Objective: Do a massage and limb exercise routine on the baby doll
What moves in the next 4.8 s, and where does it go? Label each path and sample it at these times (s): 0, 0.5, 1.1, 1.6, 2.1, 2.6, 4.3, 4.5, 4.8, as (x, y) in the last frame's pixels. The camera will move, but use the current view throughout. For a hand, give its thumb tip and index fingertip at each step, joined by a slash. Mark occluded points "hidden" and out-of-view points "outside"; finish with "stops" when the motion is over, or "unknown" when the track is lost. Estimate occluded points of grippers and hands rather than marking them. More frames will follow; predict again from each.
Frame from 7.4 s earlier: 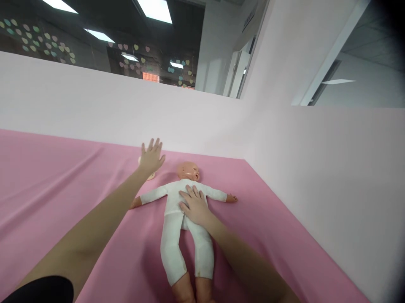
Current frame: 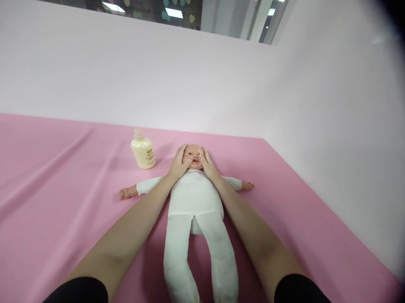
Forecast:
right hand: (199, 154)/(202, 146) (199, 154)/(202, 146) (204, 151)/(201, 146) (204, 153)/(197, 153) (199, 154)/(202, 146) (196, 157)/(202, 146) (206, 158)/(199, 160) (206, 154)/(200, 160) (205, 151)/(198, 155)

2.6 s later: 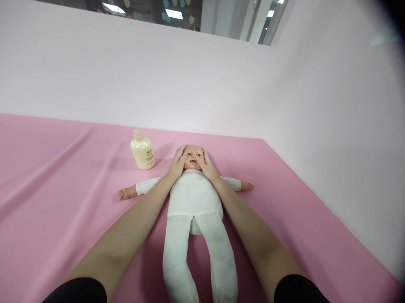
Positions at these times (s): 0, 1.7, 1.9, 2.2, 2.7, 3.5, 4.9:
right hand: (196, 157)/(202, 146) (205, 159)/(199, 160) (206, 155)/(200, 160) (205, 152)/(197, 156) (202, 153)/(199, 149) (195, 158)/(202, 146) (196, 156)/(202, 147)

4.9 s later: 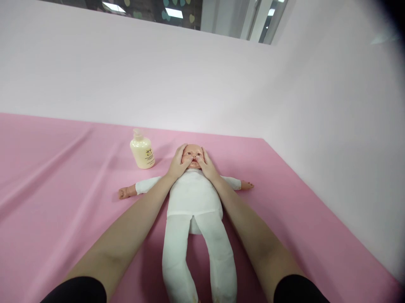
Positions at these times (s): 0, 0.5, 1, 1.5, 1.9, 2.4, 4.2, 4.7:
left hand: (192, 157)/(188, 145) (192, 157)/(188, 145) (192, 157)/(188, 145) (193, 157)/(189, 145) (192, 158)/(189, 144) (191, 157)/(188, 145) (179, 152)/(183, 149) (194, 162)/(188, 146)
right hand: (196, 156)/(202, 146) (196, 156)/(202, 146) (196, 155)/(202, 146) (197, 155)/(202, 146) (197, 155)/(201, 146) (197, 156)/(201, 146) (204, 153)/(197, 153) (196, 159)/(201, 147)

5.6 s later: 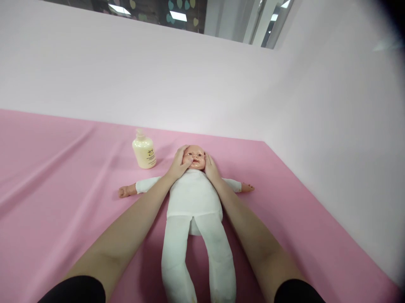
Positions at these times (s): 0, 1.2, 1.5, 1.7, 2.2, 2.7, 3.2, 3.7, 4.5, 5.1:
right hand: (206, 154)/(201, 152) (196, 159)/(203, 148) (197, 158)/(203, 148) (199, 157)/(203, 148) (206, 155)/(199, 157) (198, 157)/(202, 148) (195, 161)/(203, 148) (195, 161)/(203, 148) (200, 157)/(203, 148) (205, 157)/(200, 154)

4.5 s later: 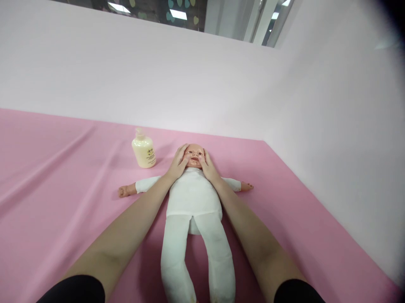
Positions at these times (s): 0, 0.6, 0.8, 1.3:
left hand: (189, 155)/(189, 145) (181, 150)/(185, 146) stops

